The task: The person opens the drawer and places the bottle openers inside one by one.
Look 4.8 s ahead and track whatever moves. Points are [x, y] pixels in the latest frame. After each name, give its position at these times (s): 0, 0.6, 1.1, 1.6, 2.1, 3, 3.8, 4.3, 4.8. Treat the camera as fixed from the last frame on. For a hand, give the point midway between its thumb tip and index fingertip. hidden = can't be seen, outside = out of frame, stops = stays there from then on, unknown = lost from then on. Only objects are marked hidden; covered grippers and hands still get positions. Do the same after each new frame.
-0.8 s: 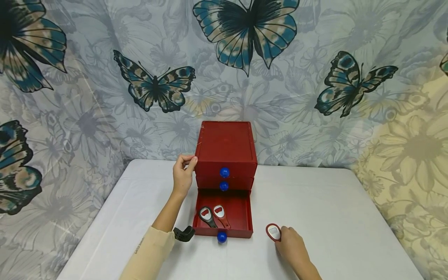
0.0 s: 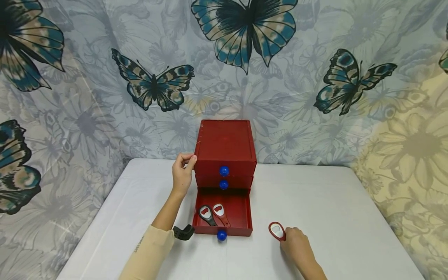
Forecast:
red bottle opener: [279, 233] [279, 233] [279, 233] [277, 230] [277, 223] [274, 202] [255, 199] [244, 200] [236, 203]
right hand: [292, 243] [291, 244] [291, 242] [289, 239] [287, 231] [285, 210] [265, 205] [253, 207] [245, 208]

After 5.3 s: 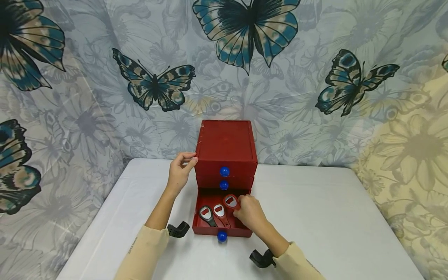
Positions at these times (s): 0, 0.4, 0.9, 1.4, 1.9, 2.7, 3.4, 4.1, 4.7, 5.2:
red drawer with blue knob: [223, 216] [223, 216] [223, 216] [223, 216] [223, 216] [223, 216] [223, 216] [223, 215] [223, 205] [224, 196]
right hand: [242, 209] [241, 208] [240, 212] [239, 213] [233, 213] [229, 244] [228, 247] [227, 246] [227, 224] [230, 207]

